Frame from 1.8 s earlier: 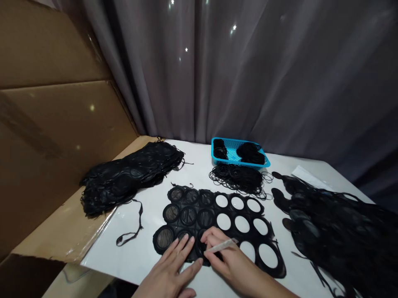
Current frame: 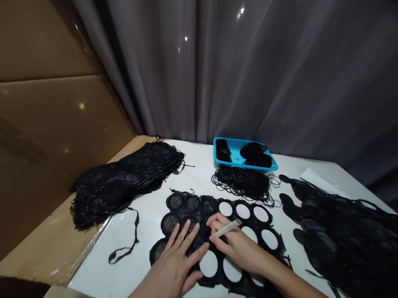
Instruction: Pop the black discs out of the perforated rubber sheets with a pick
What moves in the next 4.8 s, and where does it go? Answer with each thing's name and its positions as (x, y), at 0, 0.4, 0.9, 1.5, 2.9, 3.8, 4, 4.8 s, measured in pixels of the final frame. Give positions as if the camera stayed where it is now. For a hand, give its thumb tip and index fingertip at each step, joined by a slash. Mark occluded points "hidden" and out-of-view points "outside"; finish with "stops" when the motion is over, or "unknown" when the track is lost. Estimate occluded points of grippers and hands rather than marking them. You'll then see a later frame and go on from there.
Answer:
white pick tool: (226, 228) (223, 229) (221, 236) (222, 240) (220, 202) (216, 211) (250, 188) (367, 216)
black rubber disc: (210, 205) (210, 205) (210, 205) (210, 205) (205, 204) (209, 199) (225, 192) (309, 202)
left hand: (196, 267)/(210, 246) (196, 266)/(210, 245) (194, 265)/(209, 243) (194, 266)/(210, 242) (200, 239)/(209, 216) (199, 238)/(208, 218) (199, 238)/(209, 217) (187, 237)/(191, 213)
right hand: (213, 234)/(213, 241) (210, 233)/(212, 240) (211, 236)/(206, 239) (212, 240)/(204, 240) (209, 205)/(207, 210) (214, 205)/(206, 203) (234, 186)/(231, 192) (294, 200)/(292, 200)

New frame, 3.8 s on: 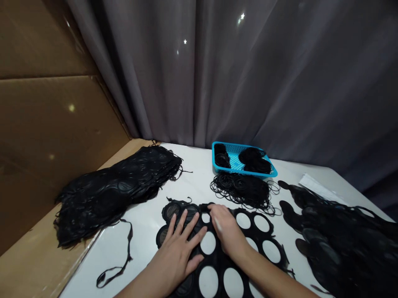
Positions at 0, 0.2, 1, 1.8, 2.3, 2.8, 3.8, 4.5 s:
white pick tool: (217, 222) (253, 197) (379, 232) (203, 210) (201, 212) (202, 235) (219, 197) (183, 209)
black rubber disc: (209, 208) (225, 201) (317, 214) hidden hidden hidden hidden hidden
black rubber disc: (190, 213) (190, 213) (190, 213) (188, 216) (194, 201) hidden hidden hidden
black rubber disc: (187, 240) (187, 240) (187, 240) (187, 240) (187, 240) (186, 242) (203, 194) hidden
left hand: (199, 252)/(209, 229) (199, 252)/(209, 229) (185, 252)/(190, 224) (185, 252)/(190, 226) (183, 251)/(189, 226) (171, 274)/(185, 250) (171, 282)/(187, 258) (174, 256)/(177, 234)
right hand: (214, 215)/(206, 213) (235, 195)/(232, 201) (300, 212)/(297, 211) (192, 217)/(195, 220) (201, 203)/(197, 206) (191, 239)/(187, 243) (204, 195)/(202, 198) (173, 217)/(174, 221)

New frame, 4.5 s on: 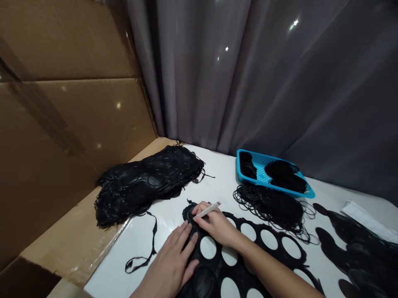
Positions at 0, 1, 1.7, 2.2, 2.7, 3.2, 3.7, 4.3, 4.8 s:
white pick tool: (207, 210) (220, 203) (204, 239) (203, 225) (202, 276) (198, 277) (209, 233) (229, 293) (228, 296)
black perforated rubber sheet: (239, 265) (241, 269) (242, 269) (243, 270) (244, 280) stops
black rubber disc: (192, 214) (204, 201) hidden hidden hidden hidden hidden hidden hidden
black rubber disc: (187, 239) (187, 239) (187, 240) (193, 221) hidden hidden hidden hidden hidden
black rubber disc: hidden (180, 285) (180, 285) (180, 285) (180, 285) (176, 286) (194, 243) hidden hidden
left hand: (195, 256)/(199, 235) (187, 261)/(192, 242) (187, 280)/(188, 257) (186, 277)/(188, 255) outside outside outside outside outside
right hand: (196, 216)/(198, 221) (208, 203)/(206, 206) (191, 247)/(192, 250) (200, 218)/(196, 224) (190, 275)/(185, 281) (184, 288)/(184, 297) (205, 238)/(197, 242) outside outside

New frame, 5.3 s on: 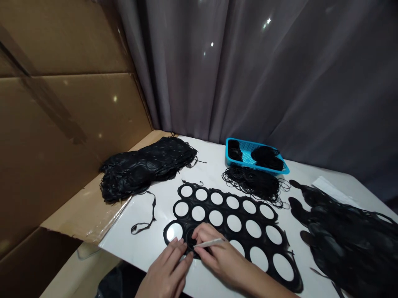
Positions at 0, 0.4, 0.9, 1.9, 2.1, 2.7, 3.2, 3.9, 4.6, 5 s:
white pick tool: (209, 243) (237, 207) outside (296, 262) (319, 212) (292, 213) (281, 226) (324, 273) (325, 297) outside
black perforated rubber sheet: (225, 228) (225, 227) (230, 220) (222, 220) stops
black rubber disc: (193, 238) (213, 212) outside hidden hidden hidden hidden hidden hidden hidden
left hand: (176, 268)/(193, 254) (179, 265)/(194, 254) (213, 243)/(220, 238) (254, 264)/(277, 250) (255, 263)/(278, 253) (257, 241)/(271, 225) (256, 243)/(271, 225) (254, 288)/(283, 272) (257, 287)/(287, 274) (257, 286)/(286, 273)
right hand: (198, 248)/(196, 251) (223, 207)/(216, 209) outside (280, 240)/(271, 237) (311, 206)/(303, 205) (276, 209)/(275, 213) (272, 216)/(264, 210) (297, 259)/(300, 270) (293, 272)/(296, 282) (295, 273)/(280, 263)

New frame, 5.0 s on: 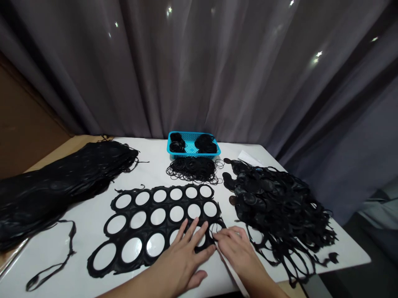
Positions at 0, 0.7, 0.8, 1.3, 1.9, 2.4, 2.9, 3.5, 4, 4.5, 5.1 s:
white pick tool: (231, 269) (222, 245) (221, 245) (219, 252) (224, 199) (211, 217) (222, 179) (207, 193) (202, 210) (214, 167) (189, 197)
left hand: (199, 270)/(217, 246) (180, 280)/(199, 254) (181, 280)/(200, 254) (182, 280)/(201, 254) (185, 285)/(199, 248) (189, 259)/(197, 233) (185, 264)/(197, 237) (188, 237)/(193, 213) (188, 239)/(193, 214) (185, 241)/(190, 213) (176, 233)/(177, 210)
right hand: (223, 241)/(213, 239) (205, 246)/(204, 252) (205, 247)/(204, 252) (202, 250)/(202, 256) (210, 197)/(211, 204) (198, 218)/(198, 223) (215, 178)/(214, 182) (194, 197)/(195, 200) (193, 205)/(187, 205) (203, 168)/(206, 173) (178, 200)/(178, 204)

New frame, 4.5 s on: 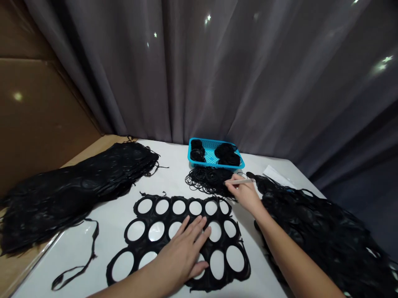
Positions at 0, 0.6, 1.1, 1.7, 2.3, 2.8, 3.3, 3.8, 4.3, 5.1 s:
white pick tool: (241, 181) (211, 212) (220, 187) (241, 186) (215, 240) (213, 252) (236, 203) (234, 238) (224, 282) (234, 209)
black perforated rubber sheet: (185, 238) (186, 241) (184, 239) (185, 242) (185, 242) (185, 242) (186, 244) stops
left hand: (203, 261)/(212, 230) (194, 250)/(196, 223) (194, 251)/(196, 224) (190, 254)/(191, 221) (185, 276)/(196, 248) (182, 276)/(196, 250) (183, 276)/(197, 250) outside/(199, 281) outside/(199, 287) outside/(196, 293)
right hand: (228, 181)/(231, 187) (199, 213)/(199, 218) (217, 184)/(214, 187) (225, 184)/(228, 191) (200, 241)/(202, 248) (199, 247)/(197, 253) (226, 196)/(226, 201) (215, 236)/(218, 245) (204, 280)/(207, 290) (220, 206)/(220, 211)

